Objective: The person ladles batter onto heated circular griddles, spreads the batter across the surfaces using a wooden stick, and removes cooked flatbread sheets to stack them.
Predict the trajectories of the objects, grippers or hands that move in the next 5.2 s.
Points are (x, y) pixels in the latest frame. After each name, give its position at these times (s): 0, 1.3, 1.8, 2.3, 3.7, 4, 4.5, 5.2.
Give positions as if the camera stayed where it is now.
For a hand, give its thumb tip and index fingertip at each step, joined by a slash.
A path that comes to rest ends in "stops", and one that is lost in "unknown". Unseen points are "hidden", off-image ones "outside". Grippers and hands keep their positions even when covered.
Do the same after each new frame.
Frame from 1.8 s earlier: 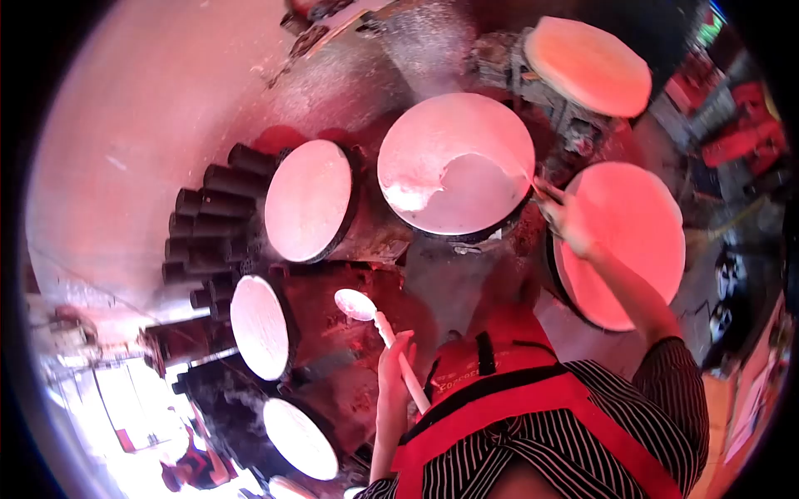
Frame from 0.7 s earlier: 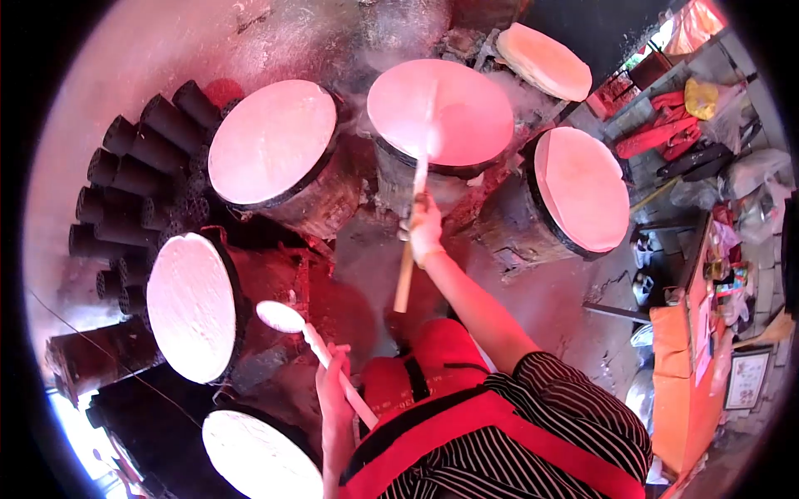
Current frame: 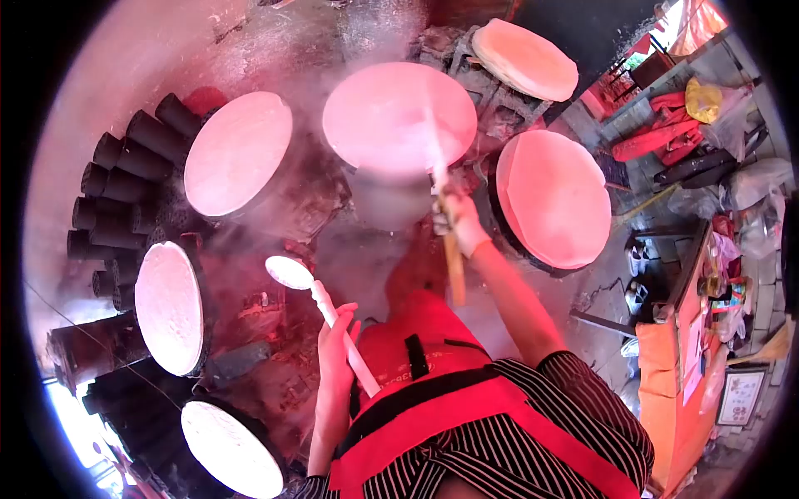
metal ladle with pale handle: (325, 307) (345, 251) (360, 177) (325, 186) (502, 244) (480, 171) (419, 137) (500, 473)
long flat wooden stick: (442, 187) (425, 152) (457, 196) (445, 206) (629, 86) outside (510, 73) (483, 434)
thin round flatbread sheet: (553, 198) (553, 198) (553, 198) (553, 198) (573, 164) (605, 33) (527, 58) (526, 67)
left hand: (345, 316)/(350, 307) (355, 260)/(357, 262) (368, 176)/(364, 175) (333, 190)/(327, 191) (505, 255)/(506, 248) (482, 177)/(484, 175) (424, 144)/(426, 146) (498, 471)/(502, 465)
right hand: (442, 193)/(436, 195) (438, 180)/(432, 172) (456, 225)/(460, 209) (448, 223)/(451, 205) (640, 113)/(637, 112) (638, 33)/(641, 28) (541, 87)/(540, 80) (513, 414)/(491, 413)

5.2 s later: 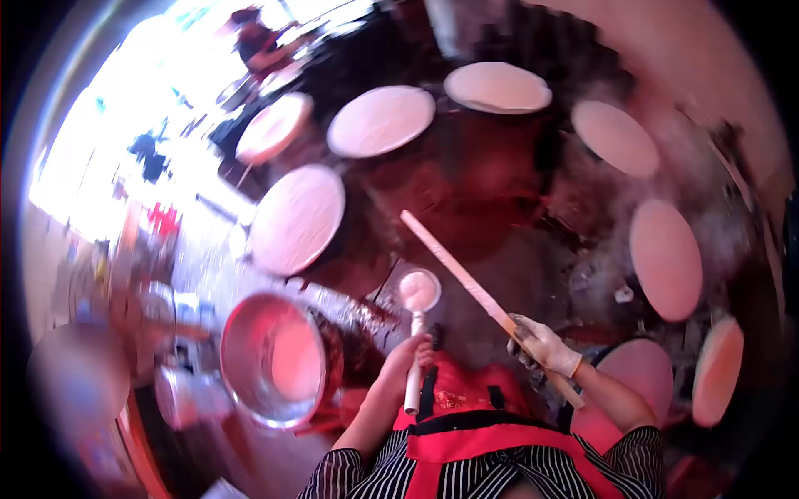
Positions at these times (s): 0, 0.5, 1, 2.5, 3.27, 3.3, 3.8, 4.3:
metal ladle with pale handle: (416, 334) (305, 407) (277, 336) (205, 370) (677, 431) (684, 439) (662, 449) (738, 425)
long flat wooden stick: (489, 306) (320, 333) (296, 350) (298, 364) (652, 459) (662, 461) (631, 474) (624, 458)
left hand: (420, 332)/(429, 336) (306, 402)/(308, 403) (280, 347)/(276, 343) (214, 376)/(214, 376) (662, 445)/(667, 430) (670, 451)/(678, 436) (659, 455)/(657, 451) (739, 415)/(738, 434)
right hand: (518, 330)/(508, 316) (313, 334)/(315, 333) (290, 350)/(299, 350) (370, 383)/(334, 375) outside outside (599, 495)/(611, 488) (616, 463)/(624, 461)

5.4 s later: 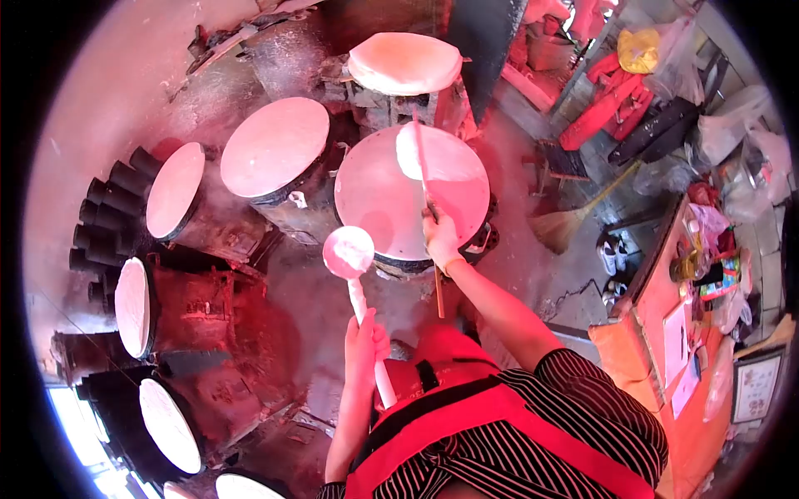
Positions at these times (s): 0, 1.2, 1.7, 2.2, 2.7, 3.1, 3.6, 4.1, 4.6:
metal ladle with pale handle: (358, 303) (438, 312) (435, 336) (393, 278) (317, 407) (299, 432) (332, 413) (378, 380) (421, 356)
long flat wooden stick: (428, 210) (463, 197) (460, 171) (480, 215) (369, 254) (360, 274) (396, 297) (437, 281) (460, 231)
left hand: (371, 313)/(375, 313) (440, 316)/(446, 308) (437, 343)/(445, 333) (395, 316)/(414, 294) (323, 414)/(331, 411) (304, 438)/(312, 435) (335, 416)/(344, 412) (383, 384)/(390, 379) (420, 360)/(431, 353)
right hand: (423, 209)/(426, 198) (488, 204)/(473, 200) (493, 170)/(474, 167) (514, 227)/(500, 220) (368, 273)/(365, 259) (358, 280)/(359, 267) (397, 275)/(390, 271) (449, 291)/(437, 286) (466, 238)/(460, 225)

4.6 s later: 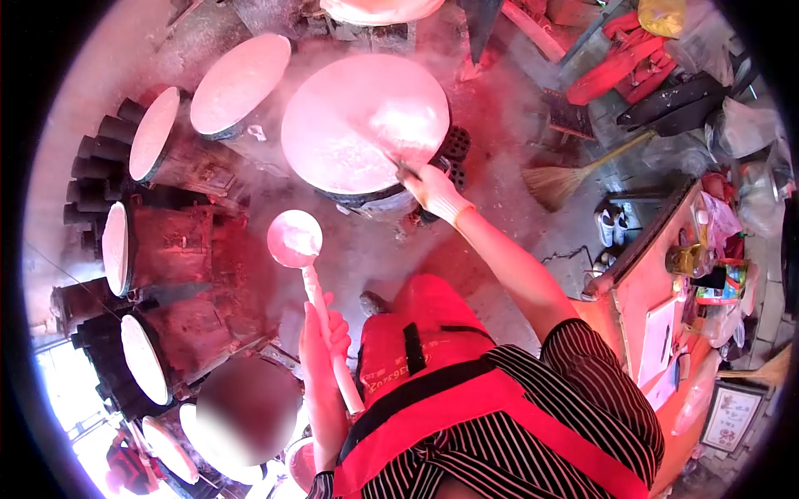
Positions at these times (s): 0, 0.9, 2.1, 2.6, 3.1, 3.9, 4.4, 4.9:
metal ladle with pale handle: (316, 299) (333, 275) (250, 271) (154, 342) (125, 358) (105, 394) (171, 469) (189, 488)
long flat wooden stick: (397, 165) (429, 158) (413, 195) (206, 223) (106, 302) (52, 289) (108, 443) (150, 422)
thin round flatbread sheet: (116, 248) (116, 248) (116, 248) (116, 248) (110, 255) (81, 269) (129, 439) (167, 452)
left hand: (312, 304)/(331, 298) (338, 281)/(345, 281) (251, 256)/(264, 252) (157, 338)/(162, 342) (125, 354)/(127, 353) (105, 395)/(105, 387) (167, 465)/(169, 465) (188, 487)/(188, 483)
right hand: (402, 173)/(399, 158) (433, 166)/(431, 153) (424, 247)/(427, 229) (239, 248)/(237, 239) (114, 280)/(110, 275) (60, 290)/(64, 289) (105, 447)/(105, 447) (157, 429)/(159, 425)

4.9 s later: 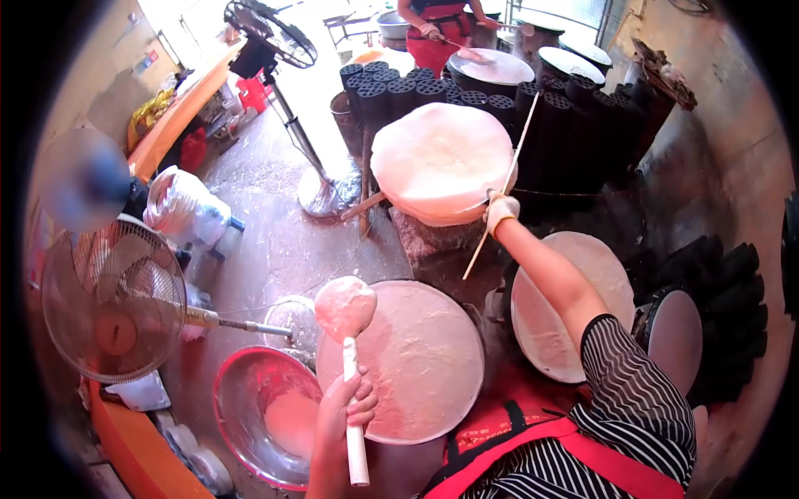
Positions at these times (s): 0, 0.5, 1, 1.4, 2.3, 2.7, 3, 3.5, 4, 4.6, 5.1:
metal ladle with pale handle: (351, 364) (549, 391) (728, 371) (703, 371) (689, 367) (663, 401) (652, 413) (639, 439) (637, 448) (656, 452) (641, 434)
long flat wooden stick: (506, 185) (647, 309) (733, 391) (686, 411) (688, 374) (676, 373) (689, 374) (697, 386) (695, 384) (703, 367) (678, 415)
left hand: (355, 375)/(363, 370) (548, 402)/(554, 395) (725, 377)/(727, 367) (705, 373)/(703, 370) (692, 367)/(685, 376) (665, 407)/(660, 409) (652, 422)/(650, 421) (640, 441)/(639, 447) (640, 451)/(639, 451) (660, 457)/(653, 456) (643, 444)/(636, 438)
right hand: (487, 190)/(489, 197) (644, 338)/(635, 338) (719, 427)/(728, 413) (672, 435)/(676, 428) (689, 377)/(688, 370) (675, 374)/(680, 367) (688, 382)/(688, 370) (695, 406)/(694, 396) (697, 402)/(693, 397) (706, 382)/(701, 374) (678, 436)/(676, 427)

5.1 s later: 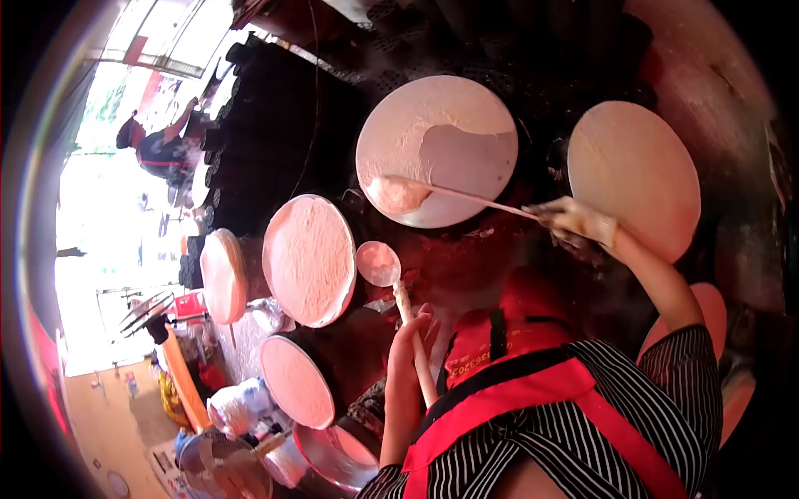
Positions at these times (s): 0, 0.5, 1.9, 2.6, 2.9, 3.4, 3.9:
metal ladle with pale handle: (407, 312) (363, 373) (426, 341) (413, 335) (419, 330) (411, 265) (389, 269)
long flat wooden stick: (499, 207) (371, 222) (520, 198) (462, 210) (483, 213) (528, 227) (513, 232)
left hand: (422, 318)/(425, 310) (377, 384)/(381, 378) (441, 344)/(445, 333) (427, 338)/(431, 334) (433, 335)/(433, 333) (420, 264)/(420, 270) (391, 263)/(400, 265)
right hand: (542, 222)/(529, 214) (369, 228)/(369, 224) (538, 209)/(531, 198) (463, 217)/(457, 210) (489, 224)/(485, 212) (538, 248)/(535, 229) (505, 222)/(502, 205)

